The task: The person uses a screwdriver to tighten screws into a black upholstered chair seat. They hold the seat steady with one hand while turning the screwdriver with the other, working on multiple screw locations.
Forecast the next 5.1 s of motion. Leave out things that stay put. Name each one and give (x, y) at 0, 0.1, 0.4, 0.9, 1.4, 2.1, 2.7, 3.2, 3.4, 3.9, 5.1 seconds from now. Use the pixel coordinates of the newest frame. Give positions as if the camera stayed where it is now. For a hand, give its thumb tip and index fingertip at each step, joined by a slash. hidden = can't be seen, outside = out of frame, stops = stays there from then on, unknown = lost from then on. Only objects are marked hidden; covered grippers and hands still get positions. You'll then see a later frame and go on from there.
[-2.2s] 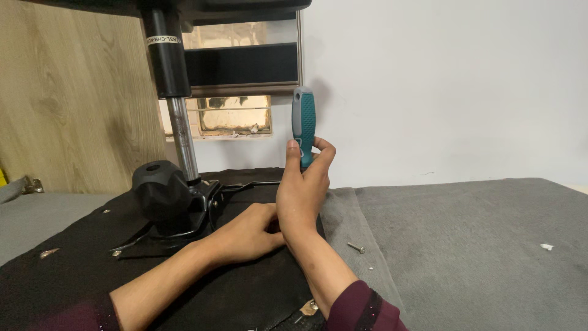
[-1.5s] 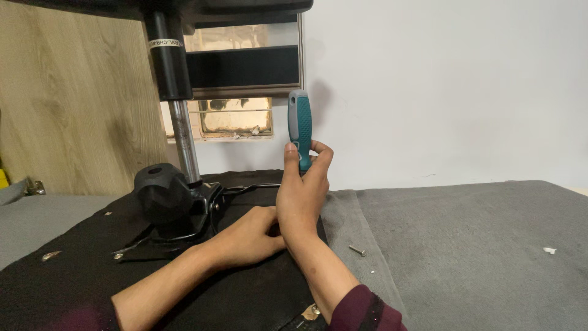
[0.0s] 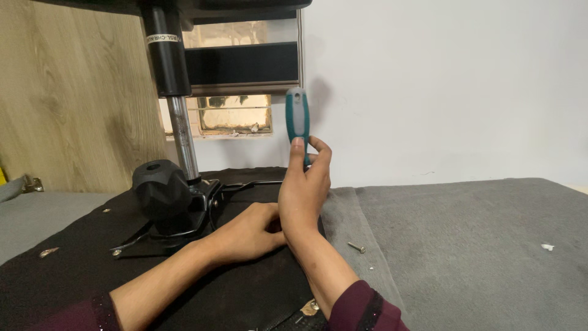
left hand: (293, 236)/(295, 227) (293, 236)/(296, 226) (294, 236)/(295, 225) (294, 236)/(297, 225) (293, 237)/(295, 225) (294, 236)/(295, 227) (294, 235)/(295, 226) (289, 234)/(283, 229) (293, 234)/(296, 224) (294, 235)/(294, 227) (295, 237)/(291, 228)
right hand: (297, 143)/(308, 143) (289, 147)/(309, 145) (294, 149)/(305, 148) (294, 149)/(305, 148) (286, 150)/(303, 148) (285, 150)/(301, 146) (290, 146)/(305, 152) (297, 145)/(307, 153) (287, 143)/(301, 149) (287, 147)/(300, 151) (304, 146)/(297, 152)

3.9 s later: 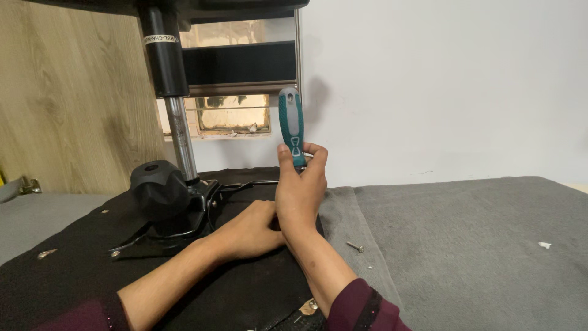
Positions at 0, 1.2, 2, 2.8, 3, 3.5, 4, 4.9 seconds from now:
right hand: (285, 147)/(298, 150) (302, 146)/(295, 152) (300, 146)/(292, 154) (284, 150)/(296, 153) (298, 140)/(299, 143) (291, 142)/(289, 148) (294, 137)/(292, 140) (281, 141)/(297, 137)

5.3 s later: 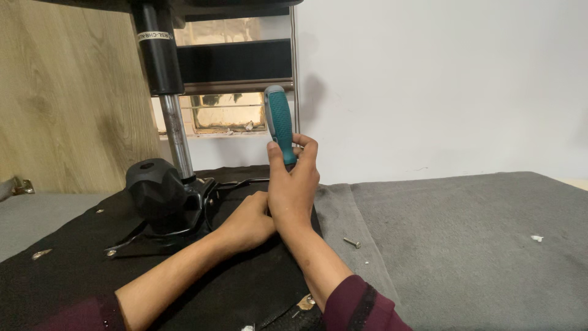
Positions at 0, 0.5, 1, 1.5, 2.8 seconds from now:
right hand: (273, 145)/(289, 143) (273, 143)/(292, 142) (276, 143)/(295, 139) (277, 140)/(295, 143) (292, 136)/(297, 139)

